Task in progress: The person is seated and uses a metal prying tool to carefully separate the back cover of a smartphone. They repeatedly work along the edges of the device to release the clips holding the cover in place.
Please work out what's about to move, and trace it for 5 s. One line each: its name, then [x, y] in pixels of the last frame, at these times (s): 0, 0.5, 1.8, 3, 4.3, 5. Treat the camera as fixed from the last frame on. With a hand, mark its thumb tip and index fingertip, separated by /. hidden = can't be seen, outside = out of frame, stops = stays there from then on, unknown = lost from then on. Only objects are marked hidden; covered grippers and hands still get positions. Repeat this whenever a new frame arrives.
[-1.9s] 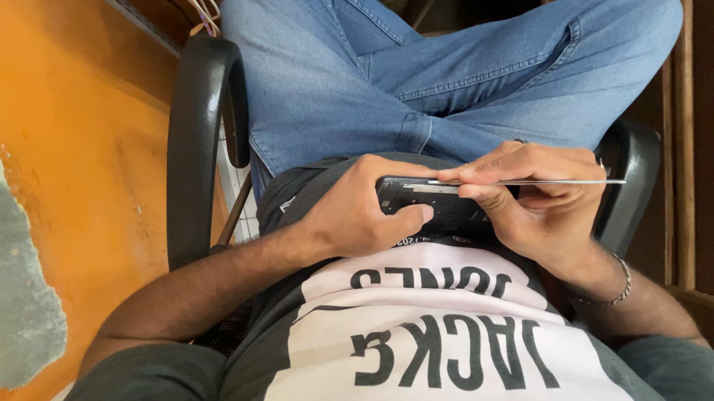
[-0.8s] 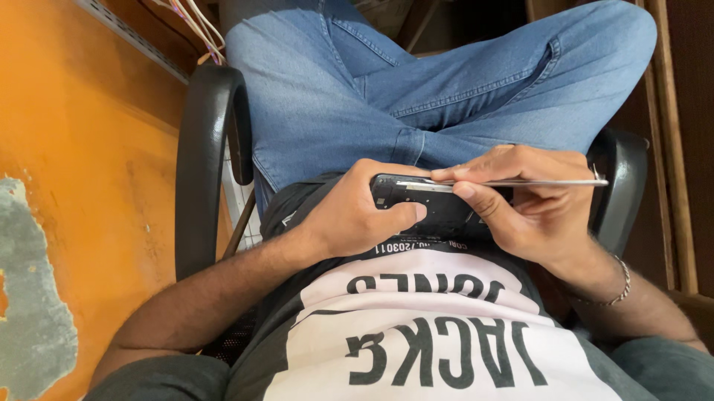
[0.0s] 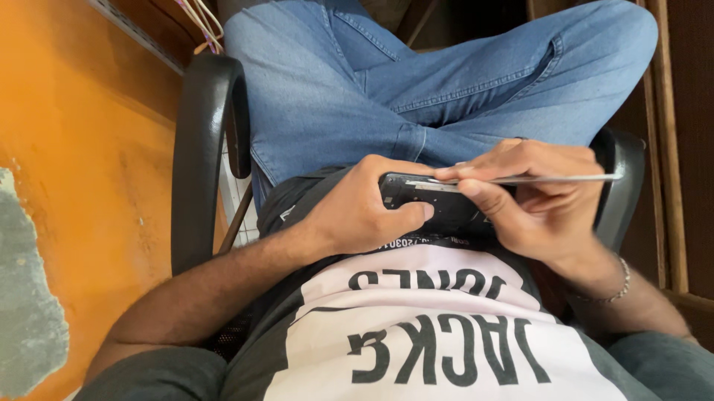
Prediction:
metal tweezers: [527, 179] [525, 177] [534, 175] [552, 177] [545, 175] [539, 162]
right hand: [461, 179]/[467, 175] [460, 181]/[462, 173] [466, 180]/[466, 171] [485, 180]/[492, 171] [481, 180]/[492, 178] [482, 173]/[483, 168]

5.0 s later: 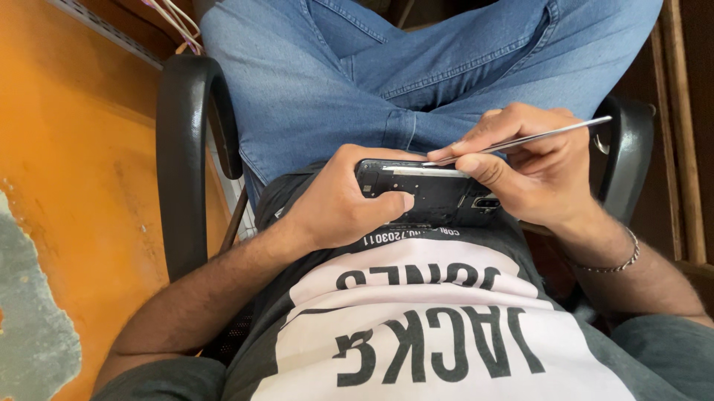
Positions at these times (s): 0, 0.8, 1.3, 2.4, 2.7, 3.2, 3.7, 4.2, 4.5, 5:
black smartphone: [433, 195] [433, 196] [428, 189] [430, 192] [433, 192] [422, 207] [401, 213] [391, 206] [401, 210] [430, 194]
metal tweezers: [519, 141] [626, 35] [637, 33] [608, 136] [576, 142] [477, 177] [478, 202] [468, 185] [487, 177] [538, 152]
left hand: [402, 200]/[430, 174] [402, 203]/[432, 176] [395, 195]/[424, 168] [395, 201]/[430, 169] [398, 202]/[434, 170] [381, 168]/[419, 146] [369, 152]/[369, 157] [330, 151]/[370, 125] [380, 204]/[397, 173] [402, 197]/[425, 172]
right hand: [462, 157]/[463, 152] [600, 20]/[564, 21] [627, 8]/[626, 30] [692, 120]/[569, 116] [530, 147]/[538, 118] [443, 172]/[446, 147] [443, 203]/[454, 183] [448, 188]/[450, 168] [466, 180]/[460, 157] [483, 158]/[478, 154]

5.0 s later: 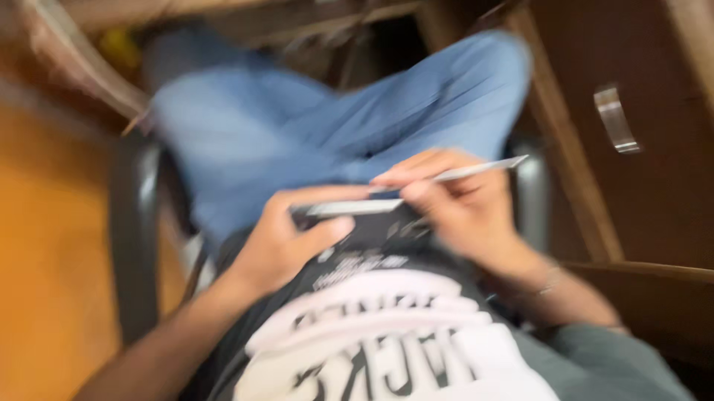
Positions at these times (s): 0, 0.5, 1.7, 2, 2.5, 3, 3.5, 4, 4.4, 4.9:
metal tweezers: [448, 175] [459, 174] [458, 178] [458, 177] [457, 175] [459, 164] [453, 175] [456, 172] [455, 175] [451, 185]
right hand: [407, 185]/[402, 182] [413, 189]/[410, 186] [408, 192]/[406, 187] [409, 192]/[408, 186] [408, 190]/[407, 185] [416, 183]/[414, 178] [403, 192]/[403, 191] [409, 185]/[404, 180] [405, 189]/[402, 183] [396, 195]/[398, 189]

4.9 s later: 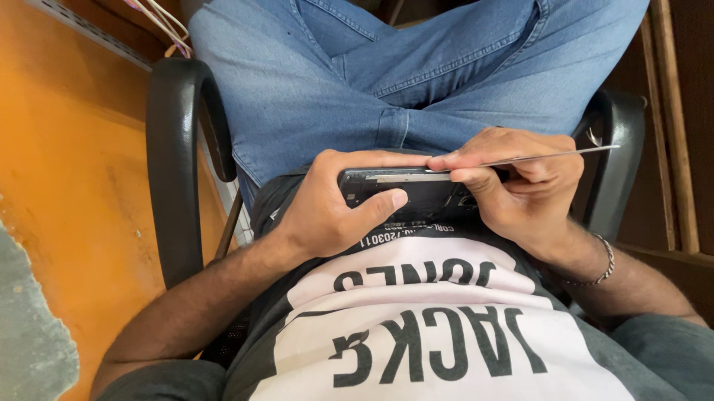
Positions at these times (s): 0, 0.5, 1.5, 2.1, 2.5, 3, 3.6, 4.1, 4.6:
metal tweezers: [523, 159] [527, 136] [478, 185] [464, 166] [474, 161] [509, 137] [484, 185] [466, 169] [635, 101]
right hand: [453, 166]/[455, 159] [467, 155]/[461, 151] [434, 175]/[442, 162] [444, 159]/[452, 163] [446, 166]/[457, 169] [476, 154]/[480, 167] [430, 183]/[440, 163] [437, 157]/[449, 161] [553, 110]/[551, 96]

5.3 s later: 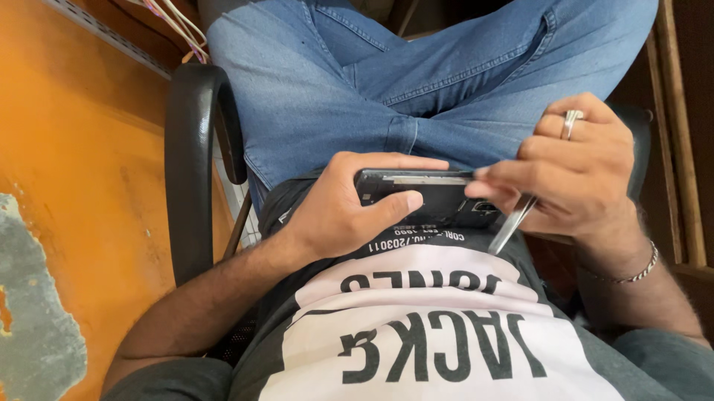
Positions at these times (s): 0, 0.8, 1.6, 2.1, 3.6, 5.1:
black smartphone: [435, 199] [434, 199] [435, 199] [434, 200] [434, 202] [409, 198]
metal tweezers: [525, 204] [478, 216] [480, 215] [472, 219] [466, 218] [430, 228]
left hand: [413, 201]/[440, 172] [413, 198]/[438, 166] [414, 197]/[440, 167] [412, 201]/[438, 171] [413, 198]/[439, 166] [408, 211]/[423, 192]
right hand: [454, 192]/[473, 172] [446, 182]/[428, 170] [441, 174]/[437, 173] [445, 177]/[433, 175] [443, 174]/[436, 178] [433, 214]/[440, 189]

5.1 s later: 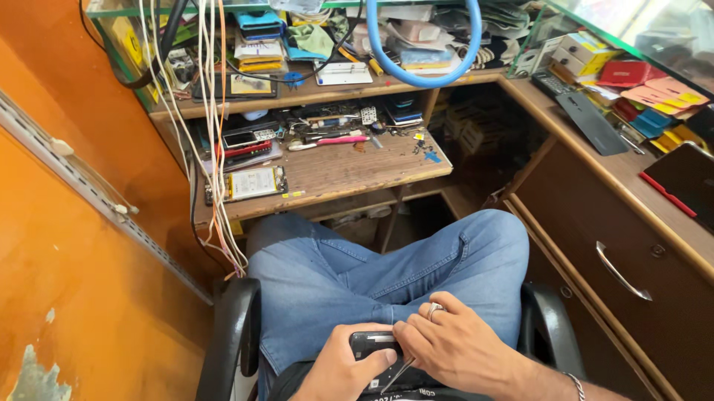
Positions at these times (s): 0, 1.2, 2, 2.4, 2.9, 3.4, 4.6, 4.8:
black smartphone: [390, 346] [403, 330] [405, 336] [407, 338] stops
metal tweezers: [406, 365] [456, 283] [438, 311] [436, 313] [438, 307] [441, 313] [439, 315] [432, 313]
left hand: [391, 357]/[400, 341] [388, 335]/[400, 312] [393, 340]/[400, 321] [395, 341]/[400, 320] [395, 339]/[401, 321] [394, 339]/[400, 321] [397, 341]/[404, 324] [399, 338]/[404, 326]
right hand: [407, 355]/[406, 333] [442, 286]/[433, 281] [403, 316]/[406, 312] [399, 320]/[403, 314] [405, 313]/[410, 311] [403, 314]/[409, 310] [402, 320]/[407, 314] [397, 320]/[401, 312]

